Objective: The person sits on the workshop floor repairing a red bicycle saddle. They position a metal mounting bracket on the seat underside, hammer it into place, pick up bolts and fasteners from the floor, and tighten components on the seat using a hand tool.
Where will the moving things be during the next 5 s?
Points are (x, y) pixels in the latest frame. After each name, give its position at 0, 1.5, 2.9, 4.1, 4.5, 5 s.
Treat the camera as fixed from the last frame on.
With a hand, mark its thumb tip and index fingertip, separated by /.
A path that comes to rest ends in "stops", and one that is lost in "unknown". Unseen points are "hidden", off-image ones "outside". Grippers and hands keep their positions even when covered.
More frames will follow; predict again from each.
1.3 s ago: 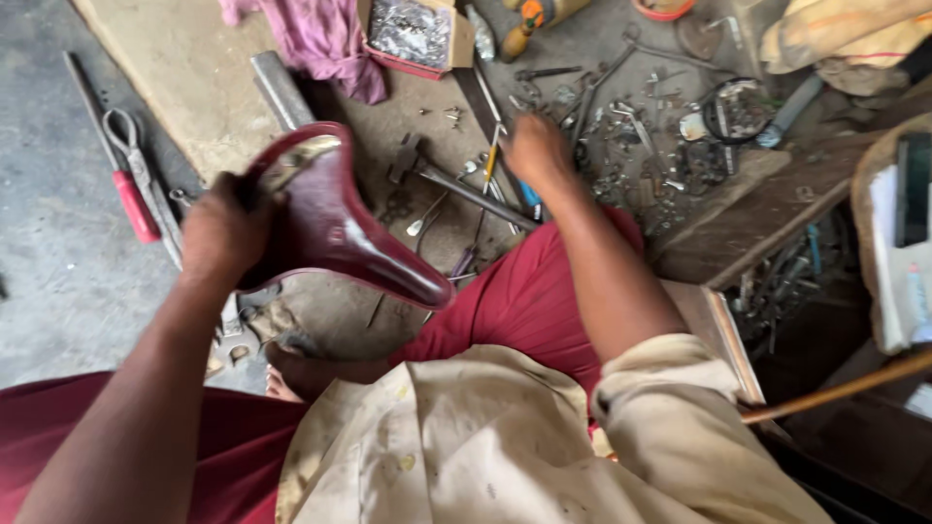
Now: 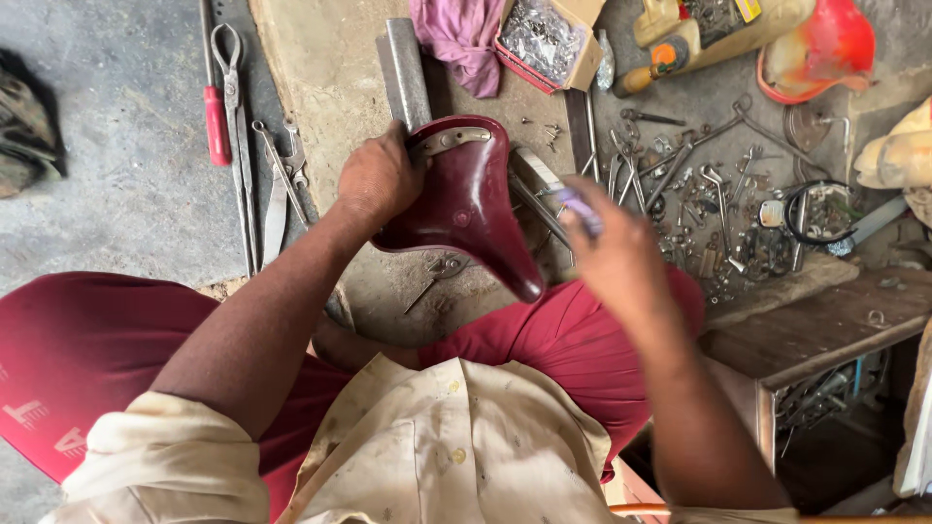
dark red bicycle saddle: (459, 208) (434, 213) (436, 214) (445, 217) stops
purple-handled screwdriver: (562, 194) (443, 168) (446, 167) (445, 162) (440, 148) (439, 152)
right hand: (571, 220)/(576, 184) (461, 207)/(446, 169) (464, 209)/(450, 169) (473, 203)/(450, 168) (469, 152)/(458, 147) (471, 171)/(453, 151)

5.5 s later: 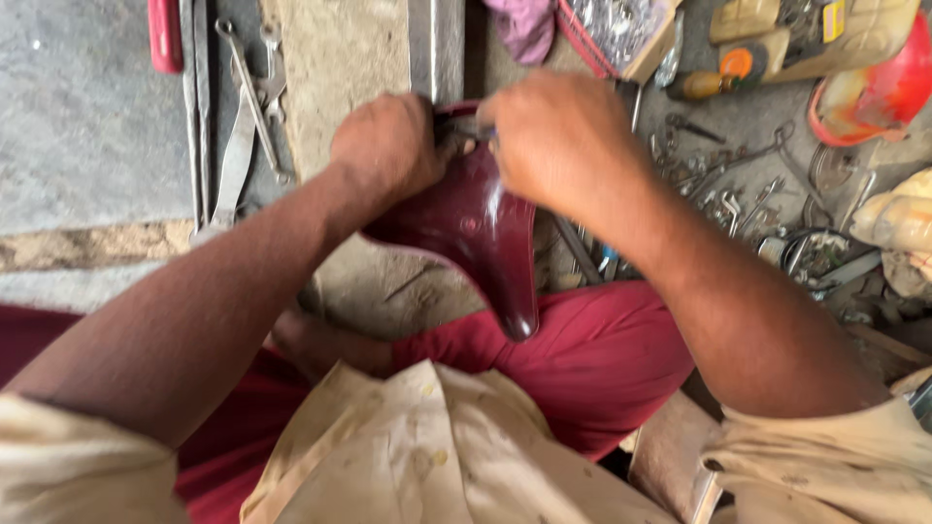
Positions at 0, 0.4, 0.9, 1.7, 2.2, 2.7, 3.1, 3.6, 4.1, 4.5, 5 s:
dark red bicycle saddle: (465, 214) (471, 212) (467, 227) (462, 222) (456, 214) (444, 217) (465, 224) stops
purple-handled screwdriver: (478, 127) (477, 126) (485, 172) (468, 167) (464, 152) (465, 155) (467, 163) (474, 166) (465, 157) stops
left hand: (469, 146)/(410, 127) (467, 135)/(417, 127) (468, 158)/(428, 138) (461, 151)/(417, 138) (463, 148)/(419, 131) (463, 147)/(425, 134) (462, 153)/(420, 129) (462, 152)/(419, 134) stops
right hand: (501, 140)/(497, 132) (509, 138)/(498, 134) (502, 228)/(496, 177) (501, 213)/(480, 169) (489, 201)/(478, 153) (485, 205)/(476, 155) (505, 198)/(484, 167) (489, 229)/(486, 171) (493, 206)/(481, 161) (482, 227)/(480, 168) (485, 220)/(483, 163)

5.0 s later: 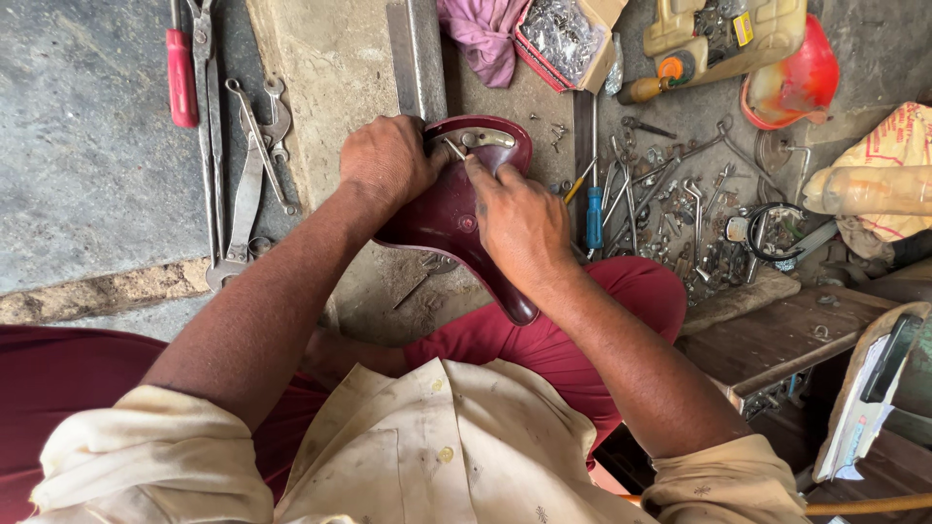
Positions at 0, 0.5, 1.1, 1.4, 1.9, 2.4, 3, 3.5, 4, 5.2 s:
dark red bicycle saddle: (460, 214) (558, 199) (556, 227) (565, 215) (548, 204) (531, 199) (524, 206) (471, 231) stops
purple-handled screwdriver: (462, 156) (643, 197) (659, 265) (533, 330) (472, 282) (466, 259) (469, 259) (484, 255) (488, 246) (468, 233)
left hand: (452, 151)/(410, 149) (502, 165)/(483, 135) (495, 217)/(484, 204) (480, 214)/(472, 198) (461, 203)/(451, 188) (459, 195)/(451, 182) (465, 201)/(458, 189) (448, 211)/(416, 192) (461, 204)/(423, 174) (471, 210)/(426, 202)
right hand: (482, 205)/(475, 156) (615, 213)/(666, 173) (643, 267)/(674, 231) (539, 354)/(554, 307) (488, 338)/(484, 282) (484, 314)/(477, 256) (485, 314)/(478, 256) (487, 273)/(487, 244) (490, 260)/(491, 238) (477, 266)/(476, 232)

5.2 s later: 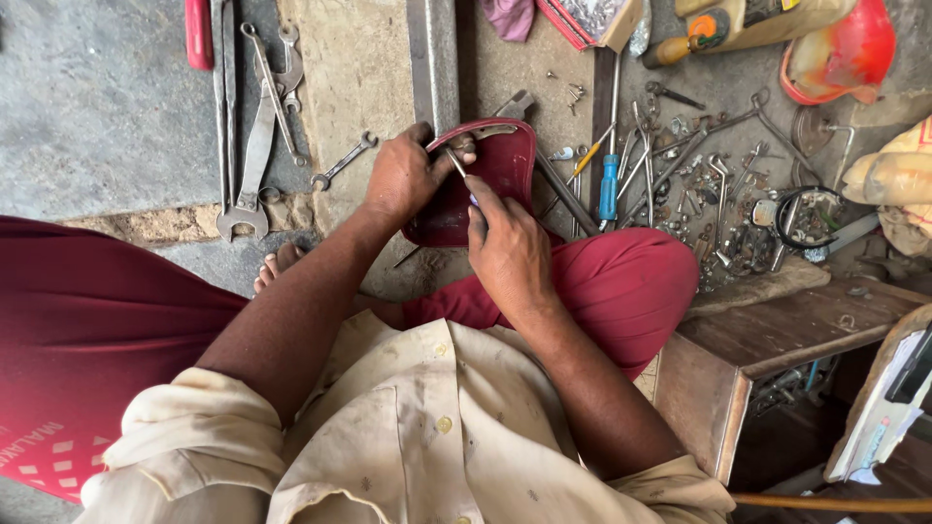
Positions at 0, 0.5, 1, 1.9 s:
dark red bicycle saddle: (473, 185) (474, 179) (477, 177) (456, 200)
right hand: (474, 212)/(474, 176) (467, 216)/(468, 175) (465, 217)/(467, 177) (468, 177)/(462, 163)

